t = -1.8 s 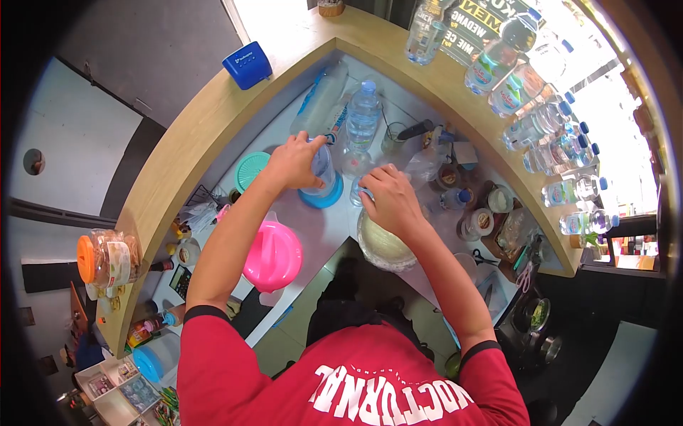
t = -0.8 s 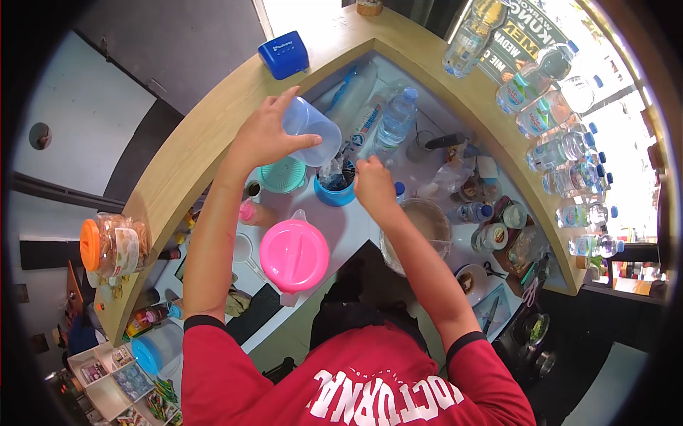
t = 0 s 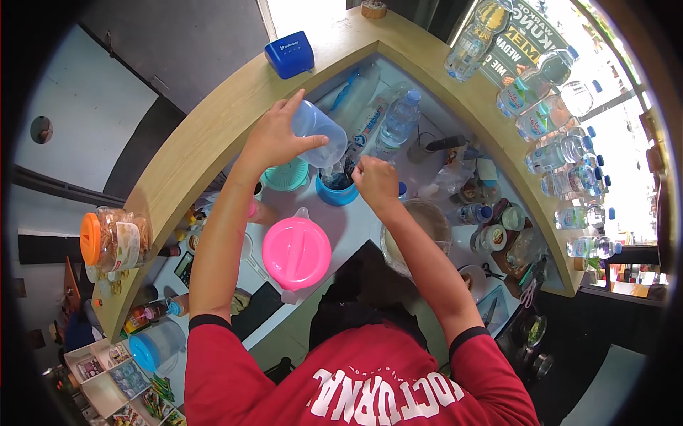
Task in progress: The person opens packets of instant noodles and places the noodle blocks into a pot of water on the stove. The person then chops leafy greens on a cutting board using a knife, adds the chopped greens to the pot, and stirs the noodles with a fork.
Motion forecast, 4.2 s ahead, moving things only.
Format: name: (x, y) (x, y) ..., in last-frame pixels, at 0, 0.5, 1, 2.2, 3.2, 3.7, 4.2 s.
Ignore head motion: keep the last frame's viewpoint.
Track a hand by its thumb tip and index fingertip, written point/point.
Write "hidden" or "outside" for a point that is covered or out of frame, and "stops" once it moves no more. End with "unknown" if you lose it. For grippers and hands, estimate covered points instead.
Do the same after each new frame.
translucent cutlery holder lid: (318, 134) (332, 152) (345, 164) stops
metal fork: (351, 170) (375, 166) hidden (540, 338) stops
left hand: (323, 141)/(301, 92) (341, 150)/(328, 112) (354, 179)/(351, 135) (467, 345)/(474, 325) (391, 346)/(384, 342) (391, 349)/(384, 346) (397, 345)/(390, 342)
right hand: (358, 169)/(361, 170) (401, 159)/(402, 163) (409, 189)/(408, 190) (537, 351)/(535, 349) (546, 346)/(545, 343) stops

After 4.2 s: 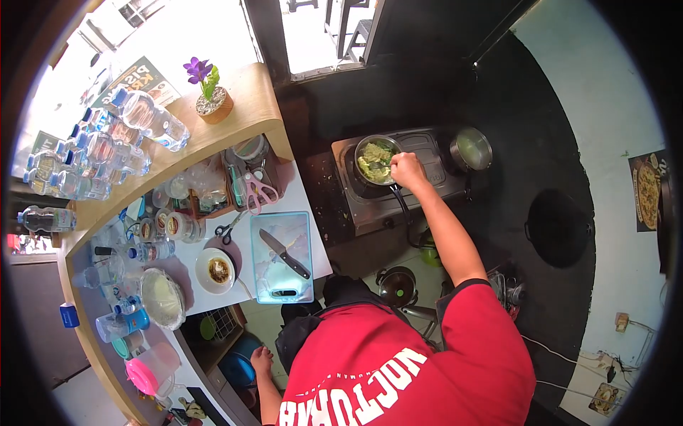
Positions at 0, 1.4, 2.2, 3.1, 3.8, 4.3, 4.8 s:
left hand: (265, 347)/(265, 346) (276, 354)/(274, 353) (267, 314)/(270, 310) (270, 297)/(275, 294) (277, 311)/(259, 293) stops
right hand: (396, 165)/(392, 164) (398, 168)/(394, 167) (394, 164)/(392, 165) (397, 164)/(397, 164) (388, 172)/(390, 171) (380, 175)/(381, 174) (389, 166)/(390, 165)

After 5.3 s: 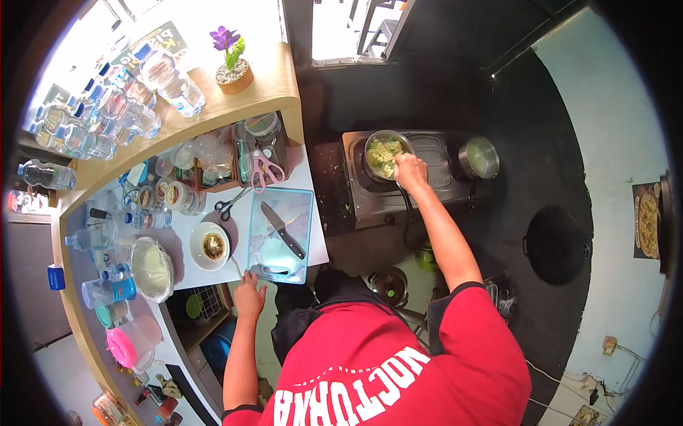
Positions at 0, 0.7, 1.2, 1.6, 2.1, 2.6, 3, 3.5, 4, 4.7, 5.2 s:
metal fork: (392, 160) (405, 162) (404, 160) (399, 161) (397, 163) (412, 175) (415, 195) (401, 202) (385, 156) (402, 157) (389, 152)
left hand: (265, 288)/(254, 275) (262, 283)/(254, 275) (261, 283)/(254, 276) (260, 283)/(254, 276) (258, 286)/(252, 275) (243, 315)/(237, 306) (253, 363)/(253, 364) (228, 338)/(229, 336) (255, 346)/(255, 345) (257, 314)/(255, 312) (284, 345)/(282, 346)
right hand: (397, 163)/(398, 162) (414, 162)/(414, 161) (413, 159)/(412, 159) (409, 163)/(408, 162) (412, 162)/(411, 160) (419, 180)/(421, 176) (419, 210)/(420, 210) (413, 208)/(416, 208) (394, 162)/(393, 158) (413, 158)/(413, 157) (398, 157)/(398, 155)

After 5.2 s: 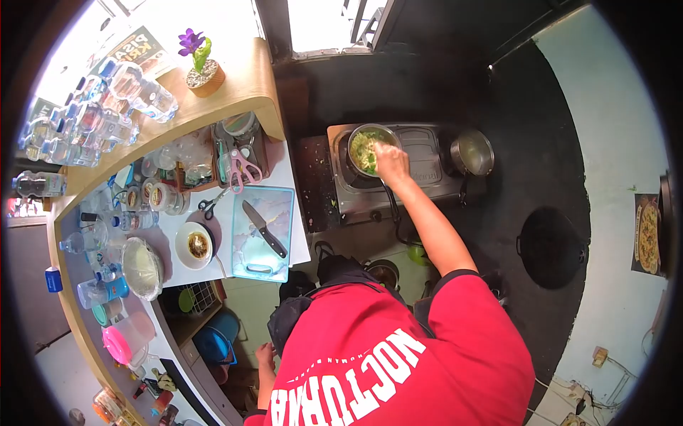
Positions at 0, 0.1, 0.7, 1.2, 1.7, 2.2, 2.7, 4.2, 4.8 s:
metal fork: (371, 148) (369, 149) (368, 150) (389, 160) (377, 158) (390, 153) (388, 157) (375, 152) (380, 151)
left hand: (270, 341)/(268, 341) (268, 340)/(266, 341) (258, 328)/(258, 327) (266, 336)/(266, 336) (263, 331)/(262, 331) (266, 333)/(265, 332) (266, 333)/(266, 333) (268, 282)/(239, 266) (271, 287)/(232, 272)
right hand: (381, 153)/(381, 151) (380, 157)/(377, 152) (379, 156)/(376, 152) (402, 158)/(403, 156) (381, 159)/(384, 159) (405, 151)/(406, 147) (402, 157)/(399, 157) (384, 155)/(386, 155) (387, 147)/(389, 146)

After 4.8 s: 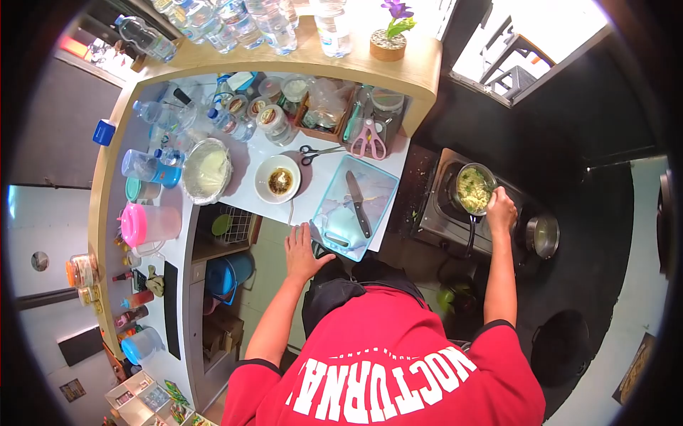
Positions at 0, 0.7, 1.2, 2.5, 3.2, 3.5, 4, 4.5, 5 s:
metal fork: (488, 193) (480, 192) (492, 199) (482, 191) (479, 189) (472, 184) (485, 194) stops
left hand: (333, 256)/(305, 223) (332, 254)/(305, 223) (331, 253)/(306, 222) (325, 251)/(306, 222) (315, 248)/(304, 222) (313, 247)/(304, 220) (313, 244)/(305, 217) (317, 246)/(312, 220) (320, 246)/(316, 224)
right hand: (495, 193)/(496, 193) (486, 196)/(488, 197) (503, 203)/(503, 203) (487, 197)/(488, 198) (487, 190)/(490, 190) (475, 192)/(476, 191) (492, 196)/(493, 197) (495, 202)/(493, 202) (487, 199)/(488, 200)

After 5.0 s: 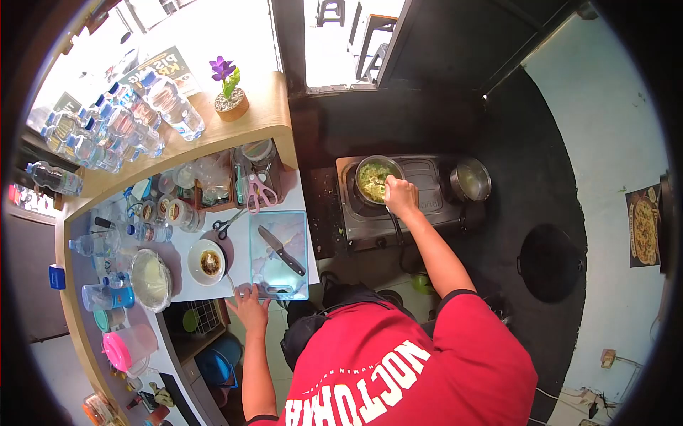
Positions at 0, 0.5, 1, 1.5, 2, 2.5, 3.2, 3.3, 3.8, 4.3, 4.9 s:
right hand: (387, 185)/(389, 186) (401, 176)/(401, 172) (403, 177)/(402, 179) (402, 176)/(403, 177) (395, 180)/(394, 181) (391, 192)/(393, 193) (389, 189)/(388, 190) (389, 183)/(391, 185) (386, 184)/(388, 186) (388, 183)/(390, 186) (399, 182)/(400, 184)

